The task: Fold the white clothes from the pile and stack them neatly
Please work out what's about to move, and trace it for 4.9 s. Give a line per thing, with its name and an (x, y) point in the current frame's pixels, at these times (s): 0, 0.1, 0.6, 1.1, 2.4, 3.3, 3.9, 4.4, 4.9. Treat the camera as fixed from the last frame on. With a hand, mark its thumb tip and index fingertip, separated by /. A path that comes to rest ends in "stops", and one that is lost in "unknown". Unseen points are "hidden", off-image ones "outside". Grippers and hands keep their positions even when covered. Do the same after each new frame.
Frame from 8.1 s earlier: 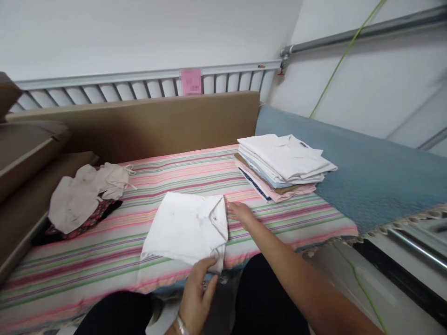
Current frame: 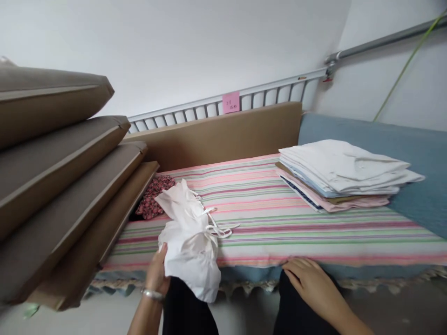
white blouse with front ties: (190, 240) (186, 243) (183, 248) (180, 242) (206, 239) (207, 233) (202, 181) (221, 221) (205, 154)
left hand: (172, 241)/(175, 240) (160, 253)/(164, 252) (158, 257)/(163, 251) (184, 254)/(192, 250) (215, 208)/(211, 212) (193, 255)/(201, 248) (108, 150)/(114, 153) (146, 142)/(145, 146) (148, 148)/(147, 150)
right hand: (286, 270)/(283, 270) (286, 270)/(283, 270) (242, 261)/(237, 263) (193, 246)/(190, 252) (235, 247)/(231, 225) (239, 233)/(233, 225) (312, 83)/(296, 104) (278, 110)/(275, 122) (283, 110)/(279, 122)

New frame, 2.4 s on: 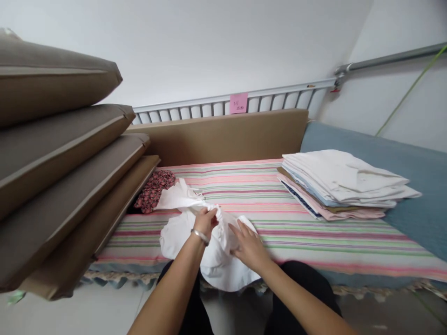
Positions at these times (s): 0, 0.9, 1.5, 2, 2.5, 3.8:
white blouse with front ties: (206, 237) (206, 232) (216, 180) (229, 221) (216, 152) (261, 246)
left hand: (219, 207)/(213, 211) (191, 253)/(199, 246) (123, 139)/(125, 143) (157, 134)/(154, 139) (158, 140)/(156, 143) (147, 205)/(155, 194)
right hand: (234, 247)/(231, 225) (238, 233)/(232, 226) (339, 90)/(320, 110) (296, 114)/(291, 126) (300, 115)/(295, 127) (342, 171)/(329, 183)

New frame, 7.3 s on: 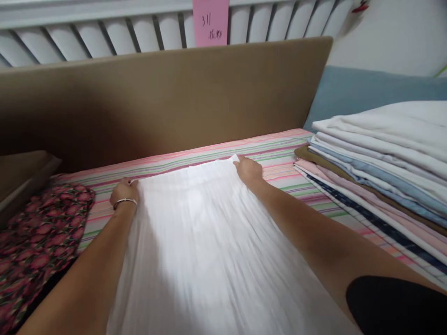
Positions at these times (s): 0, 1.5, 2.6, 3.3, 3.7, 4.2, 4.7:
white blouse with front ties: (210, 256) outside outside outside outside outside outside
right hand: (236, 162)/(240, 158) outside outside outside unknown

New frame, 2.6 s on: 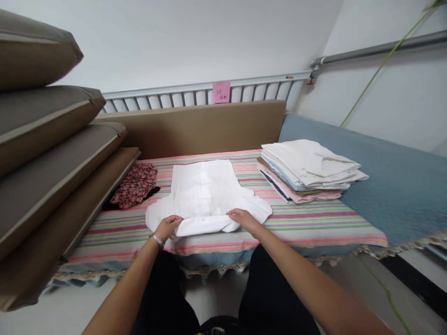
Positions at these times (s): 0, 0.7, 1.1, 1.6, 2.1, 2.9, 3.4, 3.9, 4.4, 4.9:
left hand: (183, 219)/(183, 223) (212, 233)/(215, 229) (207, 201)/(209, 202) (208, 206)/(212, 206) (207, 206)/(211, 207) (207, 204)/(209, 205) (197, 240)/(203, 228) (187, 213)/(191, 213) (187, 221)/(192, 216) (175, 219)/(175, 223)
right hand: (230, 215)/(227, 216) (232, 212)/(228, 212) (248, 217)/(242, 215) (245, 211)/(241, 208) (232, 210)/(231, 206) (225, 218)/(223, 220) (227, 214)/(225, 214) (217, 223)/(212, 222) (187, 219)/(183, 218) (186, 226)/(183, 224)

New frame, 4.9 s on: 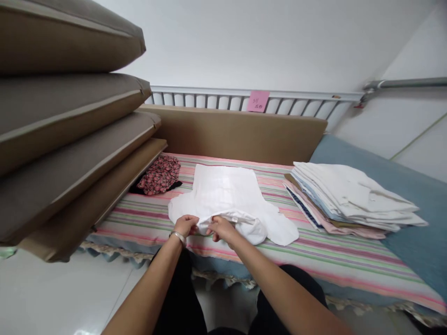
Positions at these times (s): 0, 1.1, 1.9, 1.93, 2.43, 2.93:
left hand: (199, 216)/(197, 219) (203, 227)/(206, 222) (207, 234)/(215, 231) (206, 238)/(215, 234) (227, 232)/(231, 222) (232, 231)/(232, 232)
right hand: (209, 226)/(206, 223) (243, 229)/(239, 222) (262, 238)/(252, 234) (262, 242)/(252, 238) (251, 238)/(246, 226) (247, 235)/(240, 233)

